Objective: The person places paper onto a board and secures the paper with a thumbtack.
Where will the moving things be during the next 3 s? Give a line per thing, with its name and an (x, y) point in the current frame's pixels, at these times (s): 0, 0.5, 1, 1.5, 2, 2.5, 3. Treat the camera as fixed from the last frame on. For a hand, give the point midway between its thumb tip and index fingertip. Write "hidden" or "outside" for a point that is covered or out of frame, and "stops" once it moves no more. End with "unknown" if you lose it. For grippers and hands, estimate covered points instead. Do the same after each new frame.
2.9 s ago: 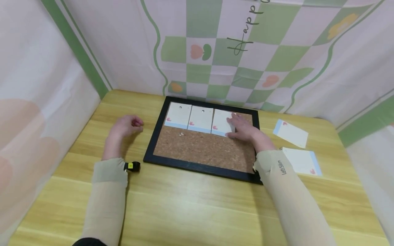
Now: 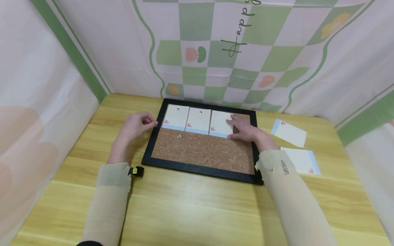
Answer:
small metal thumbtack: (156, 123) (160, 121) (168, 122) (176, 124) (192, 122) (205, 118) hidden
left hand: (164, 124) (168, 122) (175, 122) (185, 124) (200, 123) (213, 118) unknown

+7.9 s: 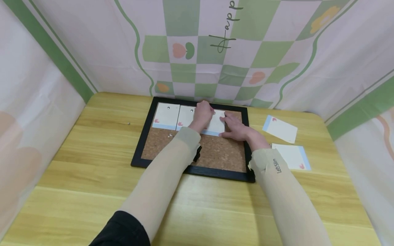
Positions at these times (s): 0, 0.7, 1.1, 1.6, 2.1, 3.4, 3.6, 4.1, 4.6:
left hand: (221, 112) (222, 111) (221, 112) (219, 109) (209, 109) (160, 119) (159, 121) (160, 122) (160, 124)

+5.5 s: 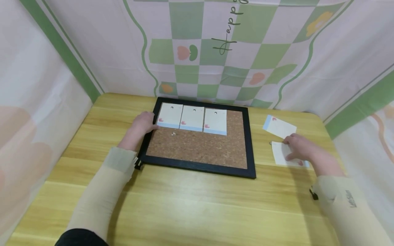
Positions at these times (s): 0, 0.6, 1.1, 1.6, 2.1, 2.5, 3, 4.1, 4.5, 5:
white note paper with blue stripe and heart: (289, 154) (288, 154) (286, 154) (284, 154) (277, 150) (273, 141) (257, 142) (230, 146) (228, 148) (228, 150)
right hand: (293, 151) (292, 151) (290, 153) (287, 149) (285, 139) (288, 139) (272, 137) (242, 135) (239, 138) (239, 140)

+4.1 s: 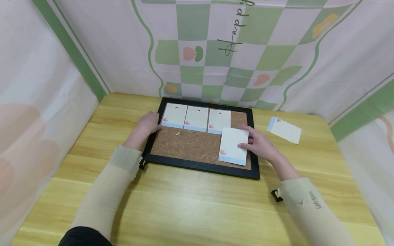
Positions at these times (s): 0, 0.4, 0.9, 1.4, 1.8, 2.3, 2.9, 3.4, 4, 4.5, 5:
left hand: (168, 122) (168, 122) (168, 122) (168, 122) (168, 122) (168, 121) (163, 116) (148, 115) (149, 122) stops
right hand: (246, 136) (243, 139) (243, 141) (242, 142) (244, 147) (246, 155) (247, 155) stops

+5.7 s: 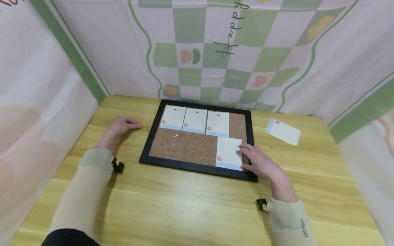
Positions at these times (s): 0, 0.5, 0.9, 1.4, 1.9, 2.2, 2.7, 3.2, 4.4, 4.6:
small metal thumbtack: (140, 126) (140, 126) (139, 126) (140, 126) (141, 125) (140, 126) (145, 121) (164, 120) (208, 137) (213, 139)
left hand: (149, 125) (148, 125) (149, 125) (149, 125) (149, 126) (148, 126) (153, 120) (171, 120) (216, 135) (222, 137)

